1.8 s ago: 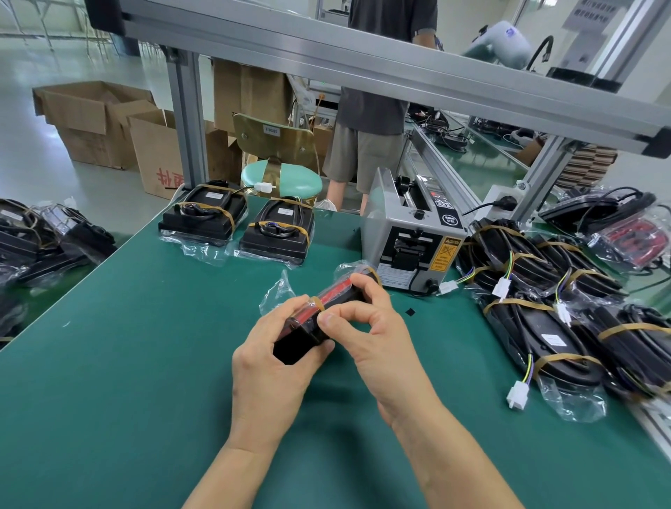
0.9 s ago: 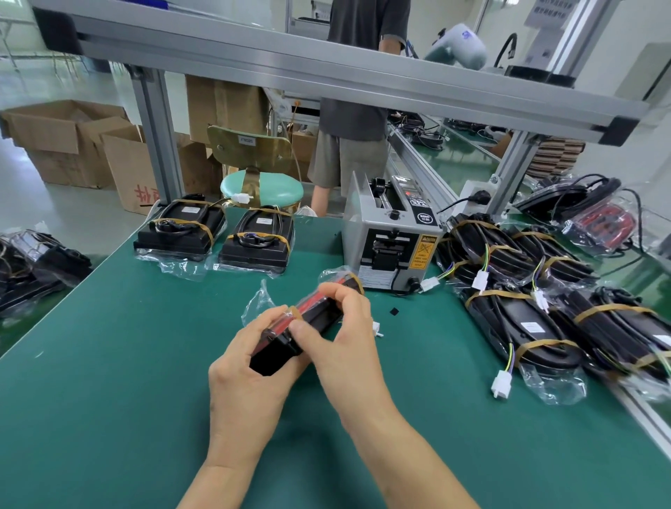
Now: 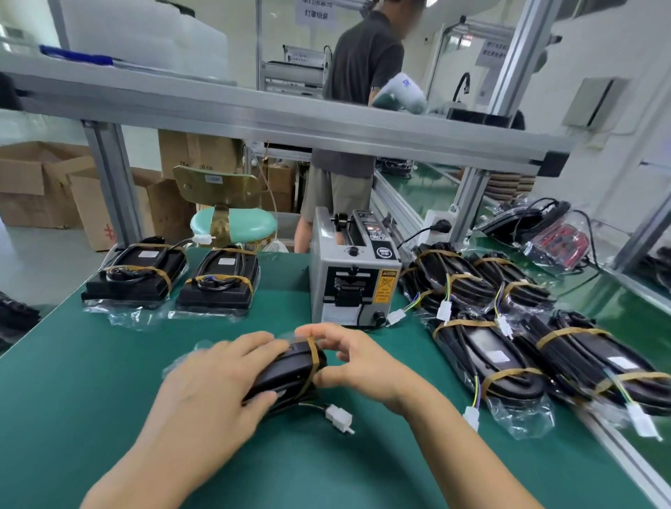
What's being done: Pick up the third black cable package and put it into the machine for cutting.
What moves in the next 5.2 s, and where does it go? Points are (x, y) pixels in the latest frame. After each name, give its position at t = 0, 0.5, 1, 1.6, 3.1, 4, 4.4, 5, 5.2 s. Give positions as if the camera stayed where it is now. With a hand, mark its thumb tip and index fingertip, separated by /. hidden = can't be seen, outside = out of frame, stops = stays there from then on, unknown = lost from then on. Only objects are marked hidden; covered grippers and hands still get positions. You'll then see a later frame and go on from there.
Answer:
left hand: (284, 391)/(298, 338) (274, 438)/(287, 373) (285, 388)/(288, 342) (285, 386)/(287, 343) (285, 388)/(290, 347) stops
right hand: (314, 373)/(298, 333) (361, 281)/(361, 286) (348, 278)/(354, 286) (300, 357)/(293, 365) (303, 361)/(295, 372) (304, 359)/(307, 353) (298, 350)/(308, 338) (302, 356)/(298, 365) (308, 350)/(307, 364)

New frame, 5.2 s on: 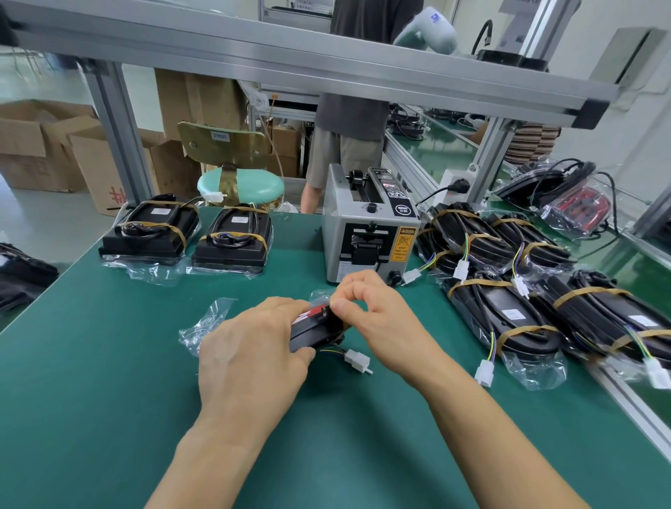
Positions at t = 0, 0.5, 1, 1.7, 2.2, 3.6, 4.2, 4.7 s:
bagged black lamp with cable and rubber bands: (301, 331) (300, 332) (301, 332) (306, 330) (312, 326) (283, 376) (80, 300) (94, 297)
left hand: (307, 339)/(311, 303) (309, 339)/(312, 300) (308, 338)/(311, 298) (308, 349)/(316, 310) (292, 375)/(286, 285) (215, 393)/(235, 360) (40, 308)/(33, 319) (38, 286)/(42, 297)
right hand: (330, 303)/(330, 316) (325, 306)/(325, 318) (325, 304)/(323, 317) (308, 316)/(325, 281) (361, 323)/(380, 268) (323, 325)/(309, 277) (300, 369)/(312, 312) (296, 382)/(296, 338)

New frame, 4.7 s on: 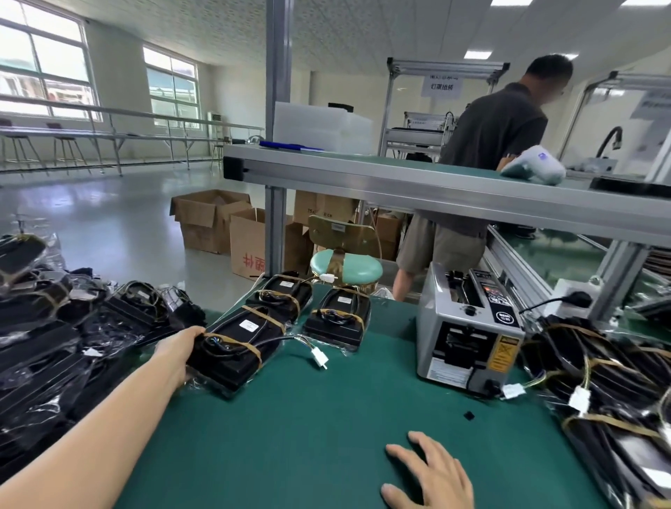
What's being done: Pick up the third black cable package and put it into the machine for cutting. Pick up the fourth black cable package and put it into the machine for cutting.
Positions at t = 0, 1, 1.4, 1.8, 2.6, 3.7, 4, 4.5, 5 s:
bagged black lamp with cable and rubber bands: (627, 462) (627, 462) (657, 480) (657, 485) (478, 422) (448, 417) (448, 411) (442, 409) (428, 408)
left hand: (204, 329)/(203, 338) (364, 446)/(366, 428) (365, 450)/(370, 436) (367, 451)/(376, 436) (442, 446)/(436, 388) (435, 443)/(430, 347) (441, 438)/(441, 367) (418, 355)/(421, 357) (430, 438)/(428, 370)
right hand: (376, 475)/(382, 426) (402, 464)/(404, 428) (595, 483)/(669, 451) outside (534, 463)/(479, 355) (466, 365)/(466, 363) (484, 363)/(481, 361) (468, 341)/(472, 351) (471, 320)/(473, 326)

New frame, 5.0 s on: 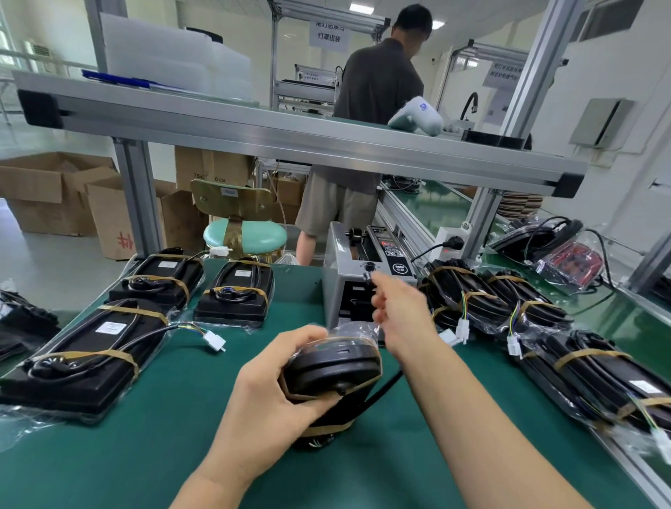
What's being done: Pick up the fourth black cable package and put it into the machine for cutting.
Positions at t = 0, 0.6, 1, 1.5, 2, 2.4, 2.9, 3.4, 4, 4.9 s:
bagged black lamp with cable and rubber bands: (330, 385) (334, 367) (337, 373) (341, 379) (342, 379) (341, 376) (341, 377) (341, 379) (340, 381) (295, 393)
left hand: (340, 404)/(332, 337) (345, 380)/(319, 331) (341, 385)/(320, 339) (339, 386)/(323, 344) (338, 391)/(325, 347) (340, 388)/(325, 346) (342, 390)/(325, 346) (343, 391)/(328, 347) (340, 395)/(328, 344) (273, 358)/(263, 310)
right hand: (371, 276)/(372, 282) (356, 349)/(349, 358) (356, 352)/(351, 361) (359, 355)/(362, 374) (359, 357)/(365, 377) (357, 356)/(362, 375) (358, 356)/(359, 372) (357, 363)/(358, 369) (341, 378)/(370, 327) (320, 409)/(312, 357)

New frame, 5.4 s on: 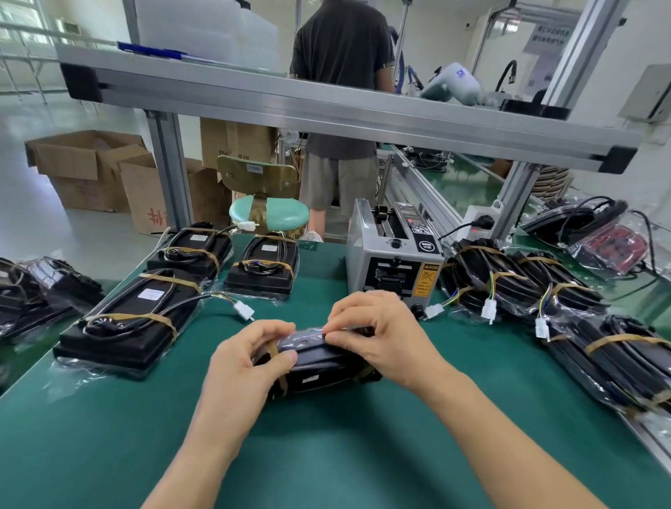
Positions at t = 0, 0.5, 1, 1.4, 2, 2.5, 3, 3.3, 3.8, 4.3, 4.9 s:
bagged black lamp with cable and rubber bands: (318, 363) (317, 362) (315, 363) (313, 362) (321, 360) (316, 358) (312, 350) (316, 352) stops
left hand: (292, 363)/(298, 333) (290, 339)/(296, 345) (290, 351)/(295, 346) (288, 339)/(283, 348) (275, 328)/(287, 325) (309, 387)/(309, 325) (313, 405)/(302, 345) (317, 396)/(299, 338) stops
right hand: (324, 338)/(323, 335) (320, 329)/(321, 328) (316, 345)/(312, 333) (313, 340)/(309, 331) (302, 329)/(310, 329) (306, 308)/(311, 324) (408, 282)/(401, 284) (399, 271)/(395, 276) (397, 275)/(408, 282) (395, 272)/(396, 278) (405, 279)/(399, 283)

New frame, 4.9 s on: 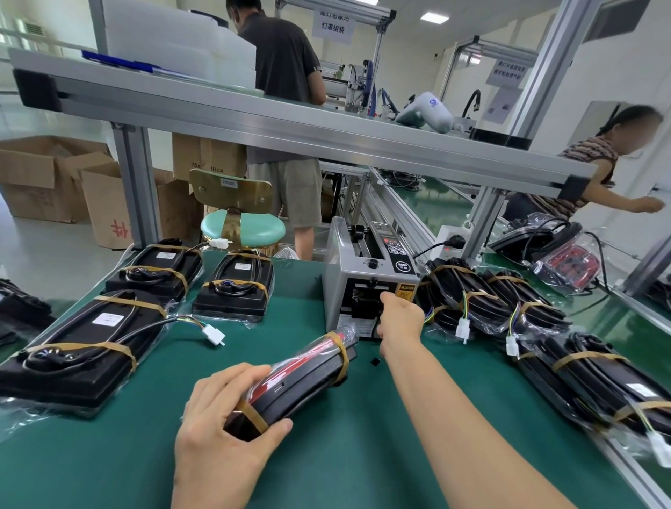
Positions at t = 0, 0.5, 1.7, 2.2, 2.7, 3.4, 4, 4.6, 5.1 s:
right hand: (382, 299)/(377, 303) (374, 293)/(376, 296) (294, 387)/(289, 402) (294, 389)/(290, 405) (296, 391)/(296, 411) (293, 385)/(295, 405) (296, 385)/(295, 401) (285, 385)/(297, 386) (274, 396)/(302, 366)

